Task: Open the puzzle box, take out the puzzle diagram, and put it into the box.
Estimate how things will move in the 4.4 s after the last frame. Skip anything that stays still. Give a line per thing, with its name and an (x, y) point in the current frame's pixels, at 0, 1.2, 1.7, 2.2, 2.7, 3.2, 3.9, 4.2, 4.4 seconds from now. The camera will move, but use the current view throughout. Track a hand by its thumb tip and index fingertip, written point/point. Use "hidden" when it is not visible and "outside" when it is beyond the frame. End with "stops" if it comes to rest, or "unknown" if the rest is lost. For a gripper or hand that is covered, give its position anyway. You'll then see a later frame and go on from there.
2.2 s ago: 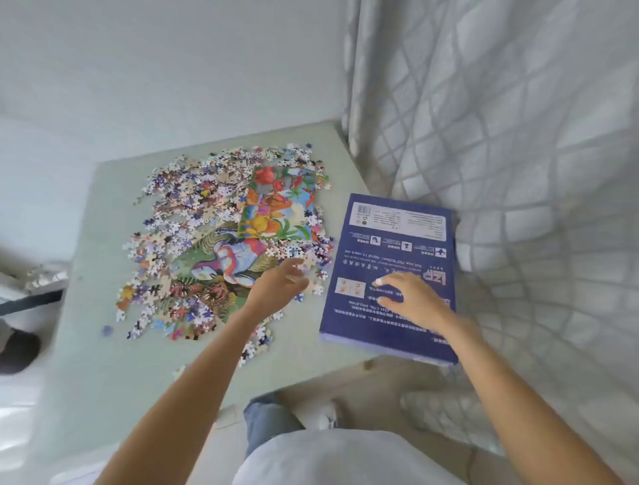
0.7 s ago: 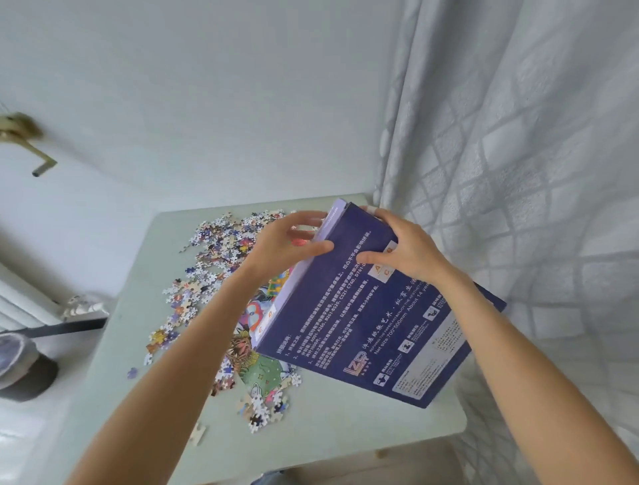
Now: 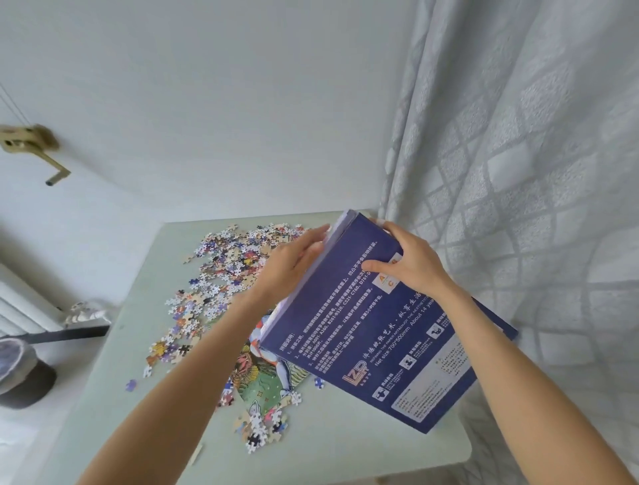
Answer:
blue puzzle box: (384, 320) (383, 290) (300, 245) (145, 217) (114, 214) (119, 223) (124, 230) (126, 229) (120, 227)
left hand: (323, 245)/(327, 227) (293, 241)/(294, 228) (184, 212)/(177, 183) (26, 216)/(18, 185) (13, 201)/outside (31, 210)/(36, 181) (60, 188)/(51, 180) (63, 191)/(50, 180) (49, 182)/(37, 174)
right hand: (360, 261)/(370, 221) (405, 195)/(404, 173) (356, 128)/(345, 127) (196, 140)/(189, 146) (166, 147)/(164, 147) (159, 146)/(169, 139) (119, 164)/(116, 161) (115, 162)/(113, 157) (105, 158)/(107, 155)

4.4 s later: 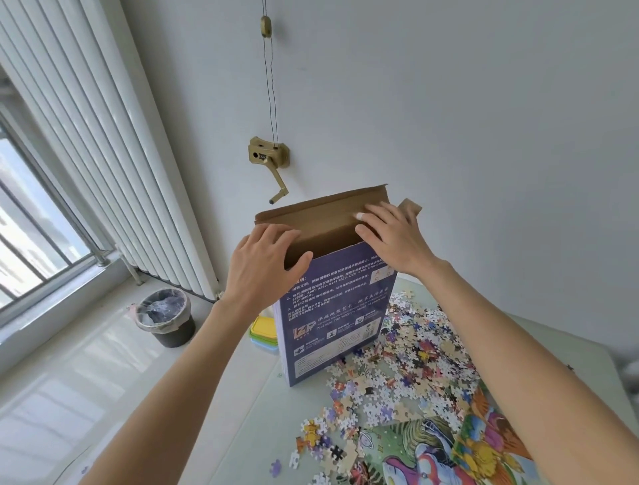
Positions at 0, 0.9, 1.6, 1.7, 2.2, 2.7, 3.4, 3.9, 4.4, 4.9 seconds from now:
blue puzzle box: (332, 293) (334, 295) (323, 290) (322, 291) (320, 298) (318, 296) (312, 286) stops
green Ultraman picture sheet: (414, 458) (414, 458) (414, 458) (414, 458) (414, 458) (414, 458) (414, 458) (414, 458) (414, 458) outside
left hand: (309, 250)/(298, 230) (311, 265)/(308, 253) (294, 275)/(297, 254) (293, 275)/(295, 255) (295, 279)/(294, 264) (296, 273)/(294, 256) (338, 301)/(348, 290) outside/(424, 457) (404, 475)/(388, 417) (396, 428)/(382, 409)
right hand: (359, 224)/(355, 214) (365, 233)/(361, 227) (357, 245)/(354, 239) (355, 245)/(352, 239) (357, 247)/(346, 242) (358, 248)/(342, 235) (382, 269)/(376, 258) outside outside/(504, 455) outside/(476, 482)

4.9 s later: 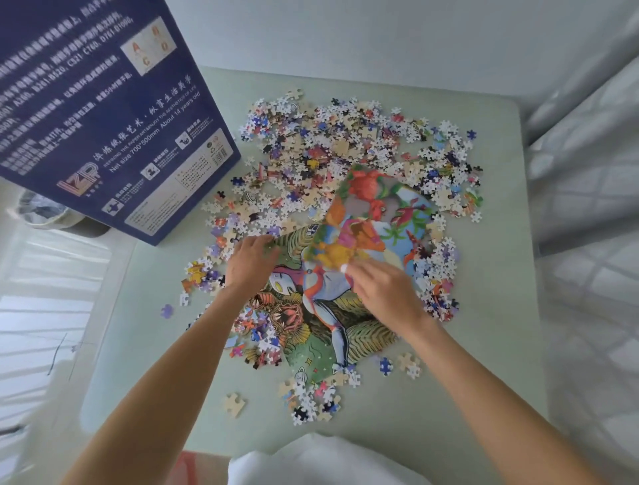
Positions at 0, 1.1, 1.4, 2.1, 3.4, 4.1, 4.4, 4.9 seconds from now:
blue puzzle box: (110, 110) (110, 110) (110, 110) (110, 110) (99, 120) (92, 114) (106, 120) (140, 198)
colorful dinosaur picture sheet: (369, 225) (281, 312) (275, 362) outside outside outside hidden hidden
green Ultraman picture sheet: (318, 300) (346, 360) hidden hidden hidden hidden hidden hidden
left hand: (278, 244)/(267, 231) (273, 275)/(276, 259) (254, 267)/(251, 248) outside outside outside outside outside
right hand: (357, 278)/(346, 267) (336, 280)/(364, 245) (361, 256)/(370, 263) (296, 76)/(301, 75) outside outside outside outside

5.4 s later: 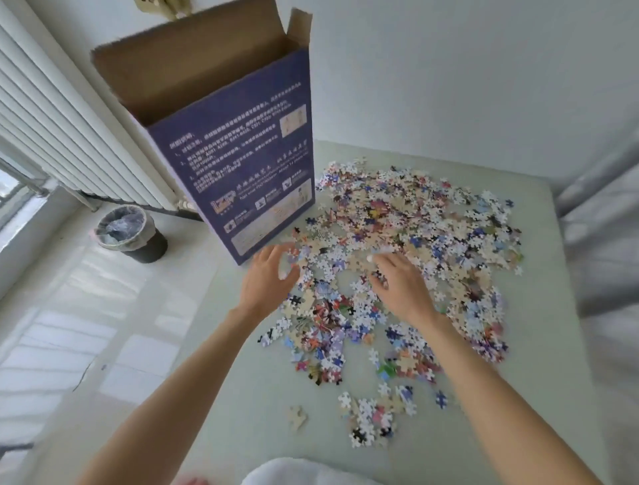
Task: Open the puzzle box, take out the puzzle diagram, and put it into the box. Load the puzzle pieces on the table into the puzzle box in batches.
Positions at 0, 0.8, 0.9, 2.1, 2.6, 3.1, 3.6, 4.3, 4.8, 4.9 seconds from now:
handful of puzzle pieces: hidden hidden hidden hidden hidden (356, 277) (356, 268) (339, 239) (235, 50) (227, 63)
handful of puzzle pieces: hidden hidden hidden hidden hidden (376, 276) (376, 265) (389, 240) (313, 60) (292, 33)
left hand: (298, 262)/(293, 240) (295, 360)/(287, 331) (302, 392)/(289, 357) (336, 320)/(316, 298) (356, 280)/(335, 244) (363, 287)/(360, 262) (358, 273)/(360, 255) (351, 238)/(343, 232) (236, 45)/(236, 36) (224, 61)/(225, 54)
right hand: (371, 273)/(369, 256) (331, 417)/(322, 393) (335, 432)/(321, 403) (358, 320)/(358, 296) (365, 292)/(380, 247) (373, 283)/(379, 260) (381, 266)/(380, 261) (383, 244)/(386, 235) (309, 65)/(311, 60) (287, 40)/(290, 35)

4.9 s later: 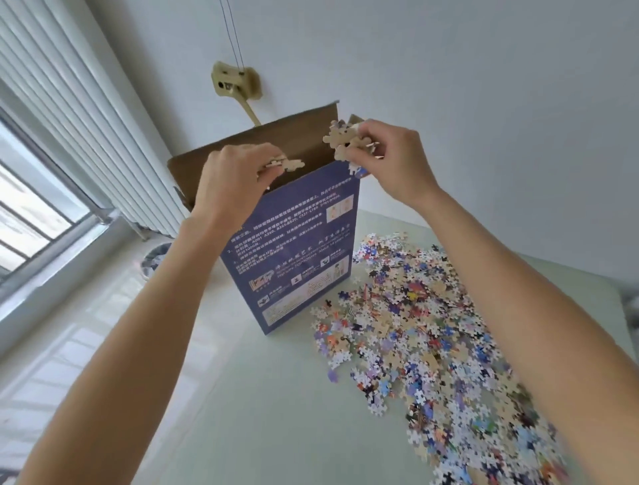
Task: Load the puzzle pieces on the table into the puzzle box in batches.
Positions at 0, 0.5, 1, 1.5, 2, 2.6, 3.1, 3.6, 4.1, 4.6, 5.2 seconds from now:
handful of puzzle pieces: (283, 165) (258, 173) hidden hidden hidden hidden hidden hidden hidden hidden hidden
handful of puzzle pieces: (348, 143) (305, 157) hidden hidden hidden hidden hidden hidden hidden hidden hidden
handful of puzzle pieces: hidden hidden hidden hidden hidden (355, 354) (356, 357) (354, 357) (352, 336) (291, 156) (256, 178)
handful of puzzle pieces: hidden hidden hidden hidden hidden (375, 359) (377, 357) (378, 355) (405, 350) (391, 231) (293, 150)
left hand: (281, 164)/(282, 156) (275, 174)/(275, 165) (278, 187)/(283, 177) (308, 233)/(310, 221) (355, 343)/(328, 297) (353, 360)/(354, 335) (355, 367)/(356, 345) (361, 370)/(358, 347) (356, 342)/(357, 331) (294, 157)/(296, 141) (262, 182)/(270, 179)
right hand: (343, 150)/(346, 144) (308, 158)/(297, 152) (302, 160)/(287, 170) (355, 244)/(345, 238) (362, 324)/(367, 295) (373, 385)/(373, 336) (373, 369)/(377, 341) (369, 355)/(376, 346) (395, 350)/(402, 336) (374, 234)/(372, 222) (290, 159)/(283, 151)

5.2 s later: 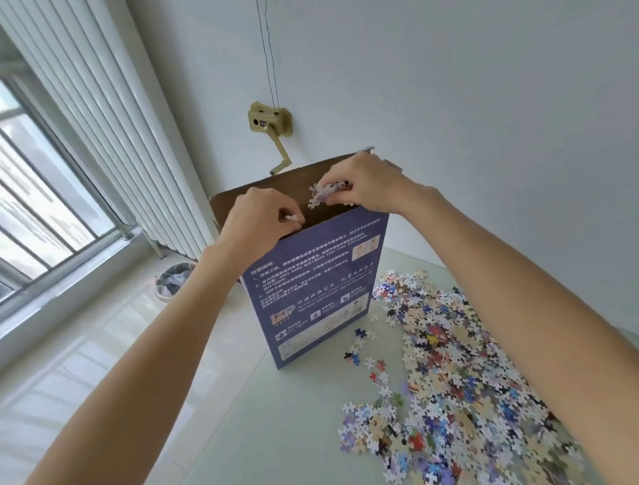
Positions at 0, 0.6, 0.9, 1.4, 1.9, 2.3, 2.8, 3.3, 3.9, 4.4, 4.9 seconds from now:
handful of puzzle pieces: (327, 191) (321, 203) hidden hidden hidden hidden hidden hidden hidden hidden hidden
handful of puzzle pieces: hidden hidden hidden hidden (382, 428) (389, 431) (389, 429) (383, 422) (373, 402) (311, 209) hidden
handful of puzzle pieces: hidden hidden hidden hidden (431, 448) (425, 439) (424, 444) (428, 439) (438, 427) (429, 310) (343, 179)
left hand: (296, 220)/(303, 217) (290, 218)/(291, 208) (305, 229)/(307, 221) (366, 314)/(373, 312) (393, 460)/(373, 394) (396, 451)/(392, 409) (399, 443)/(395, 417) (388, 429)/(391, 411) (380, 410)/(384, 393) (320, 210)/(323, 191) (298, 213)/(310, 207)
right hand: (324, 200)/(318, 191) (312, 216)/(299, 208) (307, 203)/(300, 203) (414, 351)/(407, 340) (411, 474)/(447, 423) (419, 458)/(430, 422) (408, 454)/(428, 425) (425, 447)/(433, 414) (432, 432)/(439, 416) (430, 313)/(436, 290) (346, 178)/(346, 161)

